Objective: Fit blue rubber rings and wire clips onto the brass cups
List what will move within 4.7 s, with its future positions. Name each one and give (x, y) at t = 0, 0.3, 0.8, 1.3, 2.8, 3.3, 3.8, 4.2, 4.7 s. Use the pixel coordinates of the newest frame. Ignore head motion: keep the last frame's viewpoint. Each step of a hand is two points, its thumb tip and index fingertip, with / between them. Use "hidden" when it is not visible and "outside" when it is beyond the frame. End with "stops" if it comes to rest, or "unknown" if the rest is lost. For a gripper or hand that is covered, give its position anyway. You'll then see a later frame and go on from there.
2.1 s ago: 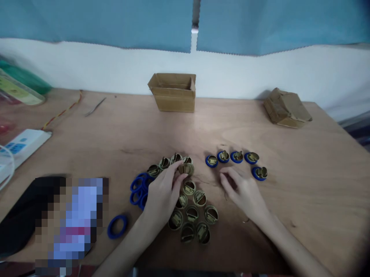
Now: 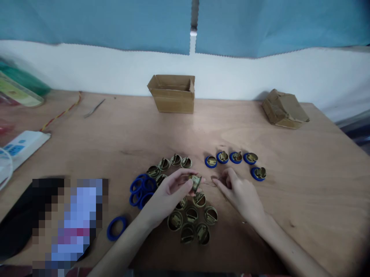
brass cup: (195, 183) (197, 183) (196, 182) (192, 180) (202, 198) (199, 197) (200, 199) (202, 199) (198, 191)
thin wire clip: hidden hidden (220, 183) (222, 176) (206, 201) hidden hidden hidden (207, 190)
left hand: (195, 179)/(199, 175) (197, 182)/(198, 175) (200, 188)/(196, 175) (186, 173)/(196, 172) (204, 195)/(205, 193) (204, 196)/(204, 200) (201, 197)/(202, 200) (201, 199)/(205, 200) (201, 196)/(200, 190)
right hand: (215, 176)/(223, 179) (216, 177)/(223, 180) (219, 181)/(225, 185) (222, 177)/(227, 187) (206, 209)/(209, 211) (202, 212)/(203, 213) (203, 211)/(201, 214) (204, 212)/(201, 214) (210, 194)/(216, 197)

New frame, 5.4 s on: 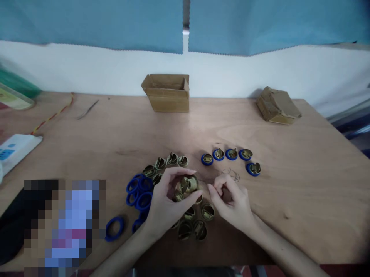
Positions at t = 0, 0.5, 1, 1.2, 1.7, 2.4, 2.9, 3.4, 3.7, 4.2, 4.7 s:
brass cup: (188, 185) (155, 171) (145, 163) (142, 159) (177, 182) (188, 175) (192, 179) (195, 183) (193, 184) (195, 190) (197, 181)
blue rubber ring: hidden hidden hidden hidden (193, 180) (195, 179) (192, 179) (195, 181) (193, 183) (195, 187) (197, 181)
left hand: (199, 191)/(191, 174) (170, 173)/(154, 154) (153, 172)/(142, 152) (153, 168)/(143, 149) (181, 187)/(178, 172) (189, 184)/(183, 162) (191, 188)/(195, 170) (189, 185)/(194, 172) (186, 184)/(192, 173) (189, 185)/(197, 184) (192, 188)/(191, 171)
right hand: (212, 186)/(216, 194) (205, 186)/(209, 194) (153, 208)/(154, 204) (152, 207)/(152, 206) (200, 192)/(191, 188) (200, 189)/(194, 169) (199, 187)/(192, 170) (205, 192)/(197, 167) (203, 180)/(195, 176) (203, 184)/(195, 182) (204, 174)/(202, 175)

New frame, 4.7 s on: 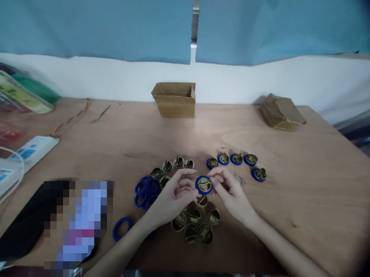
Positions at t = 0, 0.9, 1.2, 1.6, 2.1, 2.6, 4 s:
brass cup: (203, 185) (201, 183) (202, 182) (200, 185) (191, 183) (196, 186) (204, 191)
blue rubber ring: (203, 185) (200, 183) (202, 180) (201, 179) (192, 184) (195, 187) (204, 191)
thin wire clip: hidden hidden hidden hidden (216, 182) (216, 182) (209, 188)
left hand: (199, 191)/(197, 174) (200, 190)/(198, 177) (200, 188)/(200, 178) (195, 181)/(198, 174) (197, 192)/(193, 175) (200, 195)/(194, 176) (206, 203)/(206, 183)
right hand: (211, 178)/(209, 179) (208, 183)/(208, 175) (211, 184)/(206, 173) (210, 185)/(204, 181) (225, 177)/(221, 171) (219, 180)/(220, 180) (211, 187)/(222, 200)

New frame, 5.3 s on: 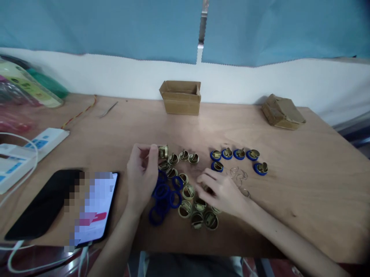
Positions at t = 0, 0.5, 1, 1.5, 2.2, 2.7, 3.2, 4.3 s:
brass cup: (162, 152) (170, 162) (168, 159) (194, 174) (201, 173) (208, 178) stops
blue rubber ring: (177, 182) (189, 178) (204, 172) (203, 171) (204, 173) (208, 177) (206, 173) (205, 175)
left hand: (157, 145)/(158, 151) (170, 147)/(170, 157) (183, 156)/(176, 154) (199, 180)/(200, 162) (202, 179)/(209, 177) (205, 179)/(213, 173) (202, 176)/(210, 169) (208, 183)/(207, 169)
right hand: (198, 185)/(199, 189) (179, 189)/(173, 176) (203, 180)/(202, 169) (213, 180)/(197, 169) (208, 182)/(201, 168) (205, 186)/(204, 170) (215, 175)/(211, 167) (212, 175)/(209, 182)

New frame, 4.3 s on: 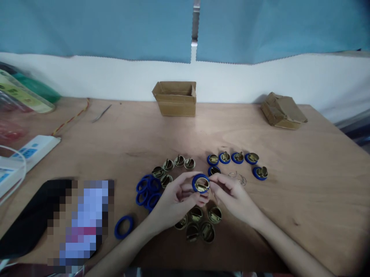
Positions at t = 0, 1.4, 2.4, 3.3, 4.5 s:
brass cup: (202, 185) (194, 179) (191, 179) stops
blue rubber ring: (201, 184) (194, 181) stops
left hand: (204, 194)/(203, 177) (197, 188)/(194, 171) (195, 186)/(192, 172) stops
right hand: (208, 184)/(205, 191) (226, 175)/(222, 169) (226, 176)/(232, 175) (232, 175)/(237, 172) (233, 174)/(235, 173)

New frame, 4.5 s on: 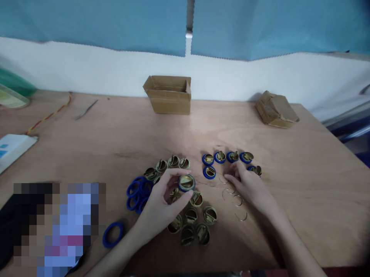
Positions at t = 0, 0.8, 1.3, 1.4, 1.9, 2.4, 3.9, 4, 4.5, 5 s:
brass cup: (186, 183) (187, 184) (189, 185) (189, 186) (192, 189) (194, 191) (199, 200) (199, 199) (204, 197) (205, 200)
blue rubber ring: (186, 185) (187, 186) (189, 186) (189, 187) (192, 190) (193, 192) (199, 202) (197, 199) (205, 194) (205, 197)
thin wire clip: (224, 179) (227, 176) (225, 191) (221, 197) (212, 184) (207, 191) hidden hidden hidden hidden
left hand: (191, 190)/(189, 177) (191, 191)/(189, 176) (192, 193)/(190, 179) (192, 194)/(190, 178) (195, 198)/(194, 181) (196, 201)/(195, 181) (196, 207)/(202, 201) (195, 207)/(201, 200) (194, 208)/(203, 200) (196, 209)/(205, 209)
right hand: (228, 174)/(230, 173) (230, 170)/(230, 175) (227, 187)/(227, 192) (222, 196)/(224, 199) (215, 186)/(213, 180) (211, 191)/(213, 196) (203, 203)/(209, 207) (202, 205)/(206, 207) (203, 208)/(201, 207) (209, 207)/(203, 211)

